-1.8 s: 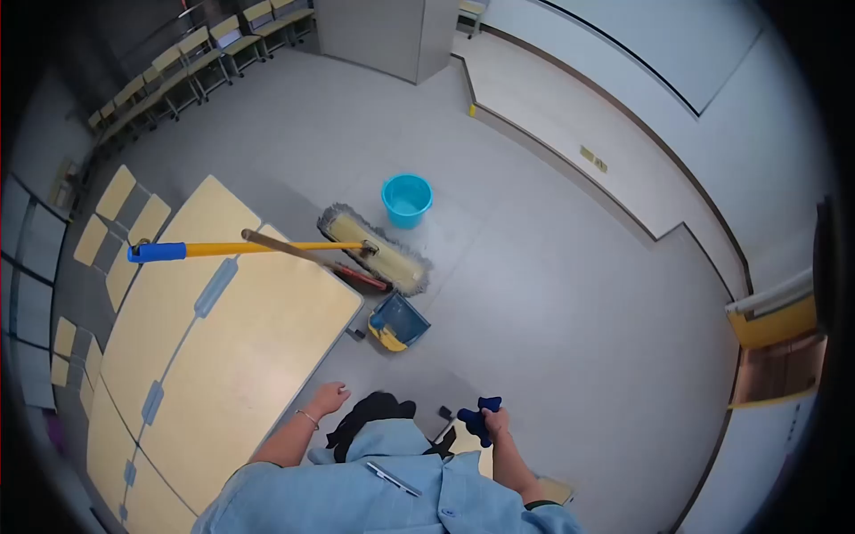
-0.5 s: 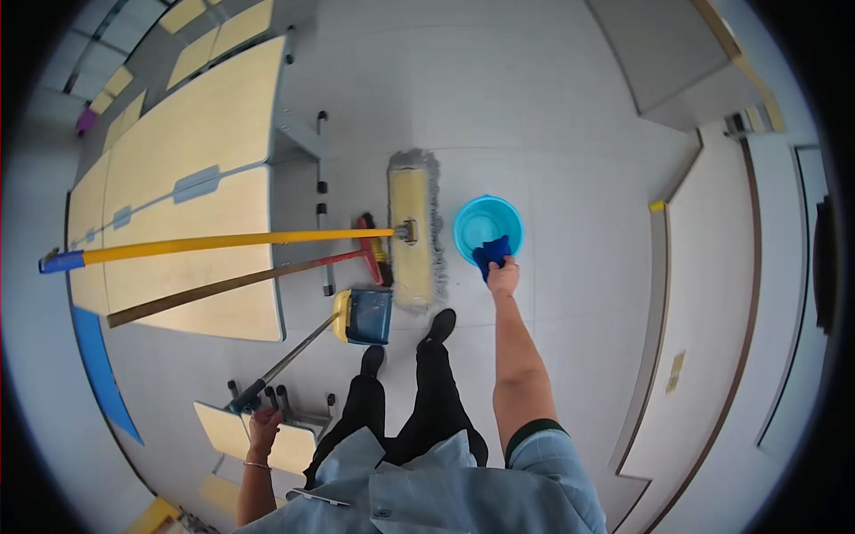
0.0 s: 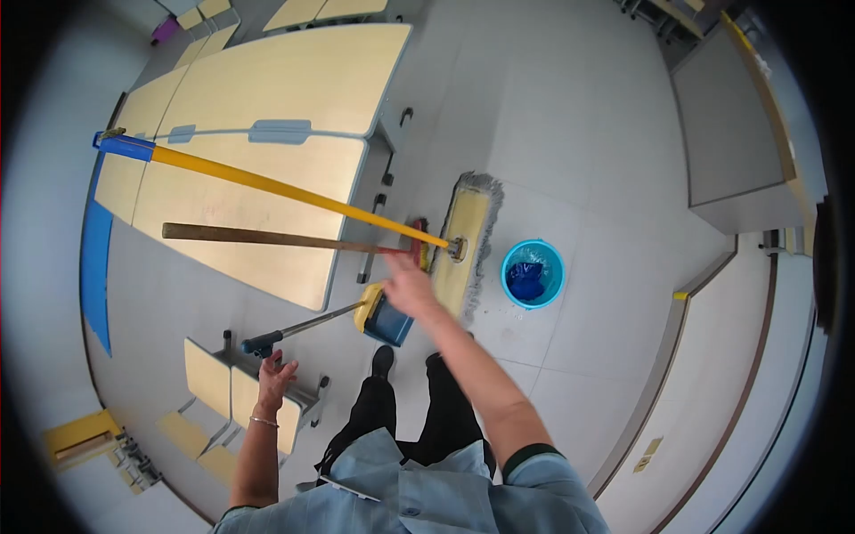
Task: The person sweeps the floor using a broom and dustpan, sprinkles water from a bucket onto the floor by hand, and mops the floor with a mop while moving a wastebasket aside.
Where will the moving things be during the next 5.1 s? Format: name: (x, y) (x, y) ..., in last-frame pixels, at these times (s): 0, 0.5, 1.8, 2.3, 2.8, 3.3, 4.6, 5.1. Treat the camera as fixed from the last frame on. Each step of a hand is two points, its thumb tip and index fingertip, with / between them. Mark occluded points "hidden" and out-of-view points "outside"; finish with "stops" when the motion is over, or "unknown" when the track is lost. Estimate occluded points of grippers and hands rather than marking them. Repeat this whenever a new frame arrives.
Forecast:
red broom with wooden handle: (314, 242) (314, 246) (634, 480) (699, 377) (731, 239) (724, 167) (715, 64) (689, 36)
blue and yellow long-handled dustpan: (382, 315) (372, 314) (565, 343) (622, 273) (631, 187) (634, 151) (636, 91) (619, 42)
left hand: (295, 366)/(279, 352) (305, 355)/(299, 339) (635, 420)/(627, 412) (720, 254)/(709, 251) (722, 145)/(715, 145) (709, 110)/(706, 109) (688, 31)/(685, 33) outside
right hand: (387, 281)/(389, 256) (316, 263)/(323, 248) (639, 483)/(634, 483) (695, 406)/(689, 400) (735, 287)/(735, 279) (733, 187)/(733, 185) (734, 88)/(730, 84) (707, 54)/(704, 50)

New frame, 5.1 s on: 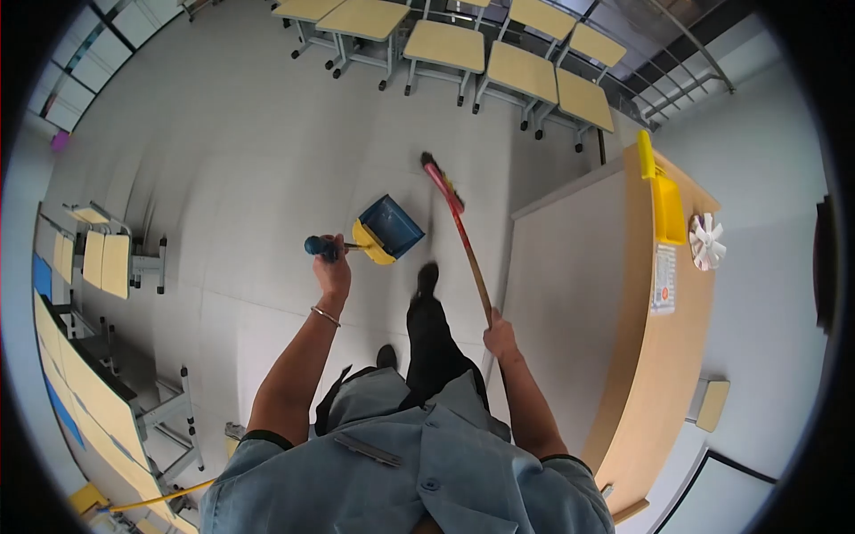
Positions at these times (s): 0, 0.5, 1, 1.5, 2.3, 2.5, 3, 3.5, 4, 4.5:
red broom with wooden handle: (474, 267) (460, 160) (457, 152) (396, 134) (275, 149) (238, 128) (200, 115) (170, 109) (146, 117) (143, 133)
blue and yellow long-handled dustpan: (385, 231) (409, 122) (398, 108) (316, 143) (221, 214) (188, 202) (132, 173) (124, 148) (123, 146) (116, 151)
left hand: (340, 236)/(337, 240) (387, 130)/(381, 130) (389, 123)/(389, 118) (309, 147)/(303, 150) (201, 246)/(205, 253) (171, 238)/(174, 243) (119, 200)/(123, 204) (118, 162)/(121, 168) (118, 156)/(120, 162) (115, 154)/(116, 161)
right hand: (491, 328)/(495, 308) (476, 194)/(480, 182) (476, 196)/(478, 178) (435, 182)/(435, 180) (330, 155)/(325, 153) (282, 131)/(279, 132) (229, 112)/(233, 112) (181, 103)/(186, 102) (161, 97)/(165, 95) (161, 94)/(166, 92)

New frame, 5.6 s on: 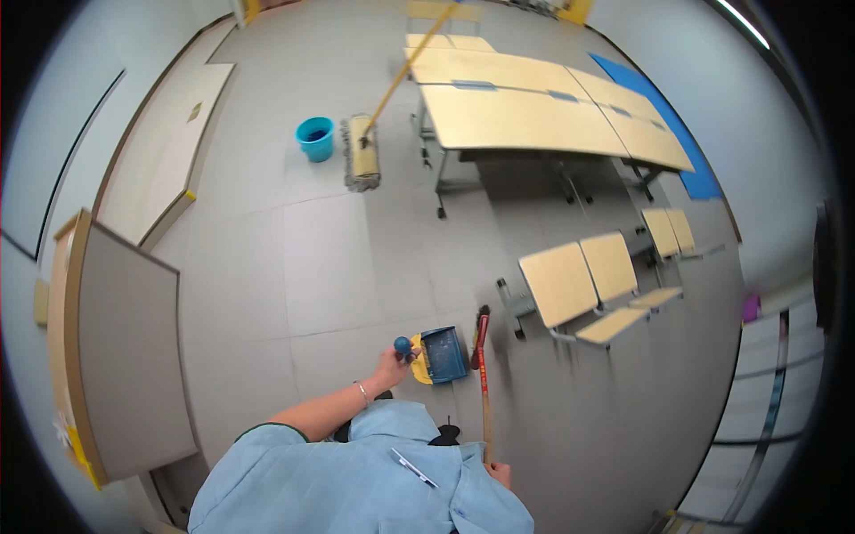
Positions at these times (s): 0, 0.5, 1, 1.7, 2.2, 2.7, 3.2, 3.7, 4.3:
red broom with wooden handle: (484, 387) (383, 245) (280, 164) (264, 92) (280, 51) (291, 29) (307, 14) outside outside
blue and yellow long-handled dustpan: (437, 356) (312, 251) (235, 180) (220, 111) (229, 58) (246, 33) (268, 9) (271, 2) outside
left hand: (416, 353)/(413, 348) (272, 267)/(270, 269) (198, 213)/(199, 218) (193, 124)/(192, 125) (203, 67)/(203, 71) (229, 36)/(228, 38) (247, 12)/(246, 14) (257, 4)/(256, 5) outside
right hand: (484, 466)/(486, 472) (417, 311)/(421, 318) (306, 177)/(312, 180) (272, 103)/(273, 103) (284, 55)/(283, 55) (294, 29)/(293, 29) (307, 13)/(305, 14) outside outside

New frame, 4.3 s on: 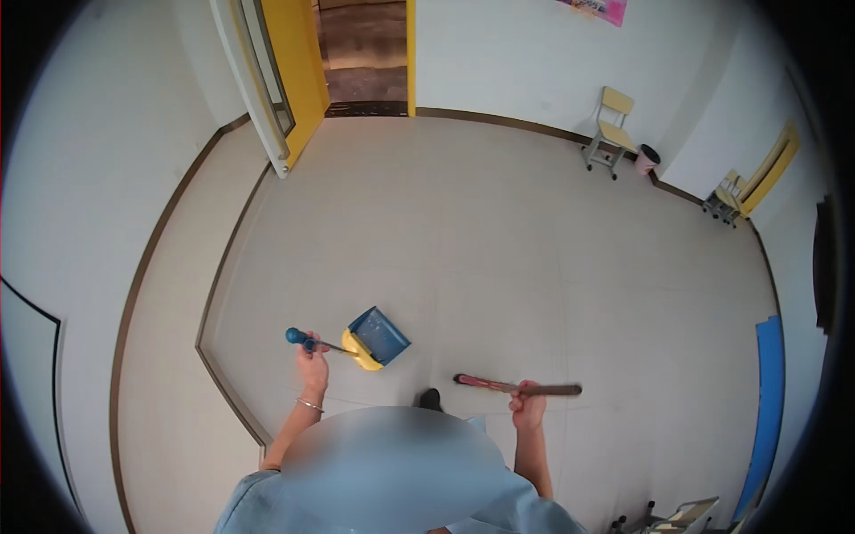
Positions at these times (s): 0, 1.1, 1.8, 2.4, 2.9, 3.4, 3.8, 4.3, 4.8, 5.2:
red broom with wooden handle: (514, 388) (506, 147) (482, 116) (471, 116) (460, 116) (448, 97) (473, 98) (468, 89) stops
blue and yellow long-handled dustpan: (374, 339) (421, 156) (422, 115) (425, 110) (423, 108) (419, 110) (422, 107) (431, 107) (431, 117) (431, 117)
left hand: (317, 339)/(314, 334) (407, 89)/(403, 92) (414, 64)/(411, 66) (424, 60)/(421, 62) (420, 59)/(418, 58) (417, 60)/(415, 60) (421, 58)/(423, 56) (428, 55)/(427, 55) (418, 71)/(417, 72) (437, 81)/(438, 83)
right hand: (534, 381)/(526, 383) (501, 98)/(497, 95) (476, 80)/(478, 81) (460, 79)/(461, 80) (445, 82)/(446, 82) (442, 58)/(442, 60) (461, 59)/(461, 61) (472, 51)/(470, 51) (464, 82)/(465, 83) (417, 127)/(415, 128)

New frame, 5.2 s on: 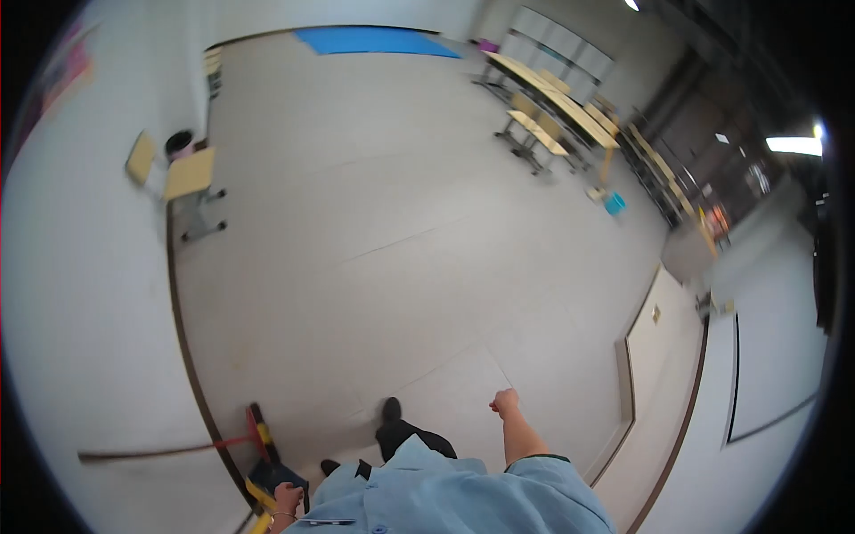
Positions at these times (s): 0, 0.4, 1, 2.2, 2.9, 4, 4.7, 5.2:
dark blue cloth: hidden hidden hidden (616, 202) (616, 202) (616, 202) (621, 191) (632, 174)
turquoise plastic bucket: (615, 204) (615, 204) (615, 204) (615, 204) (615, 204) (615, 204) (622, 194) (632, 178)
left hand: (297, 488)/(293, 486) (376, 382)/(367, 377) (458, 272)/(452, 272) (577, 208)/(573, 207) (624, 195)/(620, 195) (629, 193)/(622, 190) (626, 190)/(622, 188) (640, 179)/(634, 178)
right hand: (489, 409)/(494, 408) (515, 392)/(511, 393) (563, 353)/(560, 357) (621, 244)/(619, 245) (642, 227)/(640, 228) (625, 204)/(620, 206) (626, 191)/(626, 192) (640, 175)/(638, 174)

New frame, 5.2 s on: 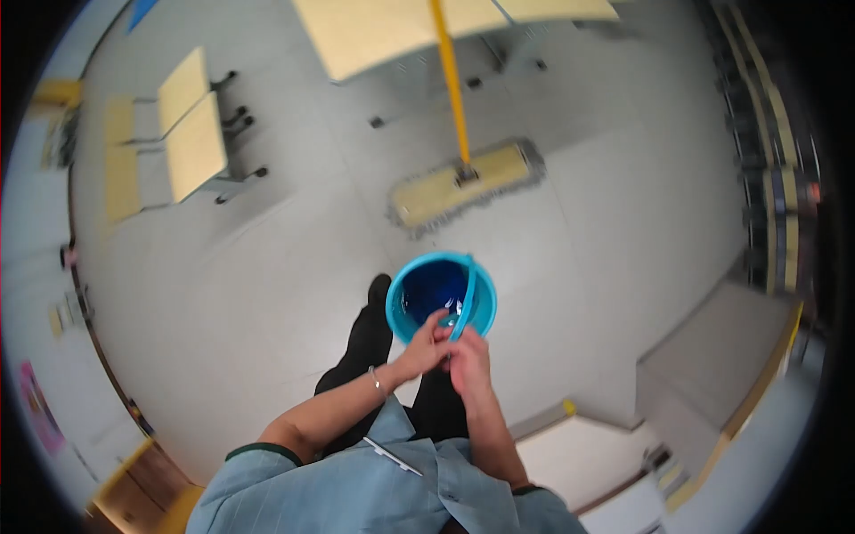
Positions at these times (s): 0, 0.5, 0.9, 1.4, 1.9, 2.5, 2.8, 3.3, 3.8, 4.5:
dark blue cloth: (432, 290) (278, 398) (240, 453) (233, 477) (212, 479) (147, 444) (121, 428) (91, 388) (64, 330) (45, 247)
turquoise plastic bucket: (441, 300) (303, 384) (243, 438) (244, 476) (224, 481) (156, 447) (130, 433) (96, 388) (68, 333) (48, 248)
left hand: (455, 350)/(446, 312) (274, 449)/(274, 434) (212, 459)/(220, 452) (225, 485)/(227, 483) (203, 490)/(206, 488) (144, 453)/(146, 455) (117, 433)/(119, 436) (87, 391)/(88, 395) (60, 332)/(61, 335) (40, 247)/(40, 251)
right hand: (452, 341)/(448, 331) (299, 395)/(299, 392) (248, 404)/(251, 406) (140, 498)/(144, 493) (232, 461)/(233, 454) (93, 430)/(96, 431) (118, 417)/(121, 417) (97, 371)/(96, 372) (54, 308)/(56, 309) (53, 203)/(52, 204)

